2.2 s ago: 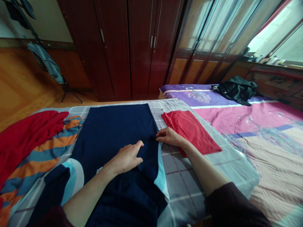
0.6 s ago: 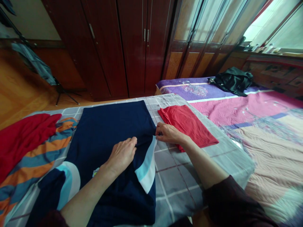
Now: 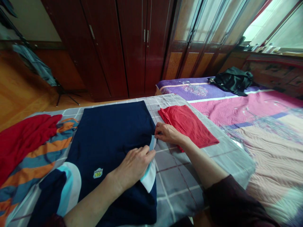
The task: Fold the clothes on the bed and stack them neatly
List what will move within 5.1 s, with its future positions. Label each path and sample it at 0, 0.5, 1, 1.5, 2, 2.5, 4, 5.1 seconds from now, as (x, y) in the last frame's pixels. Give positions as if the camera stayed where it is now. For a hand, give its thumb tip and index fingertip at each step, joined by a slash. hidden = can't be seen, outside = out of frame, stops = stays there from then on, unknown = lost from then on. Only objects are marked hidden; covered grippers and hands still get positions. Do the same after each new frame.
navy blue polo shirt with light blue and white trim: (112, 151) (112, 151) (112, 152) (114, 153) (116, 151) (110, 147) (123, 143) (113, 147)
left hand: (147, 159)/(152, 160) (153, 162)/(149, 160) (152, 159)/(156, 161) (153, 179)/(154, 171) (152, 183)/(146, 155) (44, 205)/(40, 197) (81, 152)/(84, 145) (69, 157)/(72, 154)
right hand: (156, 136)/(156, 137) (156, 135)/(156, 136) (151, 139)/(150, 137) (145, 137)/(144, 130) (140, 145)/(137, 132) (112, 180)/(101, 159) (112, 177)/(98, 177) outside

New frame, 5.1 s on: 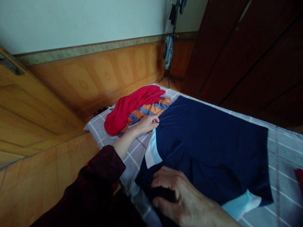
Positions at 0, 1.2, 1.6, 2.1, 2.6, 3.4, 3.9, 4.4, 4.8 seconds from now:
navy blue polo shirt with light blue and white trim: (199, 154) (197, 157) (199, 154) (200, 154) (199, 151) (193, 162) (190, 168) stops
left hand: (158, 124)/(159, 124) (158, 125)/(159, 124) (160, 125)/(161, 125) (157, 124)/(158, 123) (164, 127)/(168, 122) (161, 205)/(167, 190) (145, 190)/(149, 199) (146, 185)/(151, 193) (144, 193)/(154, 199)
right hand: (155, 201)/(151, 194) (156, 182)/(152, 168) (154, 189)/(150, 171) (157, 178)/(155, 162) (159, 174)/(157, 161) (189, 213)/(195, 215) outside outside outside

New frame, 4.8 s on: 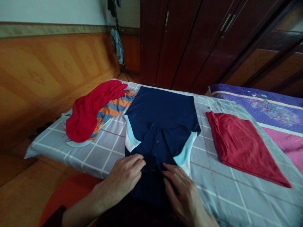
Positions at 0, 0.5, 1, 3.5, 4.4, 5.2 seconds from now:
navy blue polo shirt with light blue and white trim: (162, 132) (163, 132) (162, 132) (169, 132) (165, 116) (165, 119)
left hand: (137, 168)/(145, 166) (144, 169)/(153, 172) (137, 197)/(154, 175) (139, 162)/(144, 168) (147, 115)/(149, 109) (156, 104)/(154, 102)
right hand: (168, 179)/(160, 175) (162, 194)/(153, 182) (170, 210)/(159, 180) (208, 174)/(203, 182) (187, 116)/(191, 120) (184, 108)/(187, 113)

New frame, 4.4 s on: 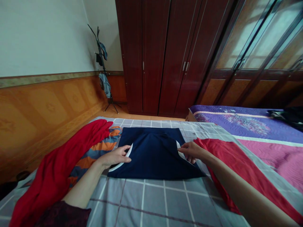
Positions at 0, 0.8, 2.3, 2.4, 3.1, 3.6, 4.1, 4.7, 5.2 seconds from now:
left hand: (132, 161)/(135, 150) (142, 143)/(140, 138) (170, 134)/(171, 131) (171, 136)/(171, 135) (167, 136)/(169, 130) (133, 134)/(132, 140) (139, 130)/(140, 133) (138, 141)/(140, 135) (144, 147)/(144, 137)
right hand: (176, 150)/(181, 154) (171, 140)/(175, 144) (194, 167)/(197, 173) (195, 169)/(197, 173) (197, 169)/(200, 174) (153, 166)/(153, 151) (129, 165)/(132, 149) (146, 146)/(147, 136) (147, 147)/(149, 137)

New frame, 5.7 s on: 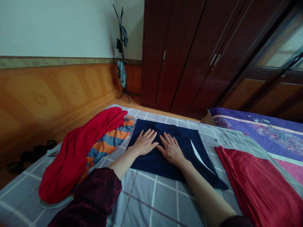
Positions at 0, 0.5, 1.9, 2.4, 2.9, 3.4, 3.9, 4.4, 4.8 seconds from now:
left hand: (158, 143)/(157, 133) (157, 143)/(158, 134) (156, 143)/(160, 134) (155, 162)/(159, 148) (161, 157)/(165, 146) (166, 144)/(167, 134) (166, 144)/(166, 134) (173, 162)/(177, 148) (162, 161)/(166, 146)
right hand: (158, 145)/(161, 135) (160, 142)/(164, 133) (163, 142)/(166, 134) (164, 167)/(165, 150) (182, 165)/(181, 152) (182, 146)/(187, 137) (178, 166)/(179, 151) (184, 167)/(184, 153) (171, 169)/(170, 152)

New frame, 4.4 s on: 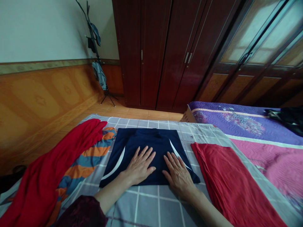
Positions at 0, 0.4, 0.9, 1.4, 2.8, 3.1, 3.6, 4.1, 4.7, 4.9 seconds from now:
left hand: (154, 169)/(156, 154) (143, 170)/(146, 154) (121, 170)/(124, 155) (119, 174)/(124, 159) (154, 186)/(158, 171) (182, 187)/(184, 179) (193, 178)/(190, 177) (194, 176)/(191, 176) (195, 179)/(192, 179) (204, 183)/(199, 181)
right hand: (164, 171)/(164, 157) (152, 177)/(150, 159) (176, 172)/(178, 158) (184, 162)/(189, 163) (176, 152)/(177, 149) (174, 139)/(175, 142) (169, 131)/(174, 137) (165, 132)/(169, 132) (165, 137)/(168, 130) (171, 137)/(170, 132)

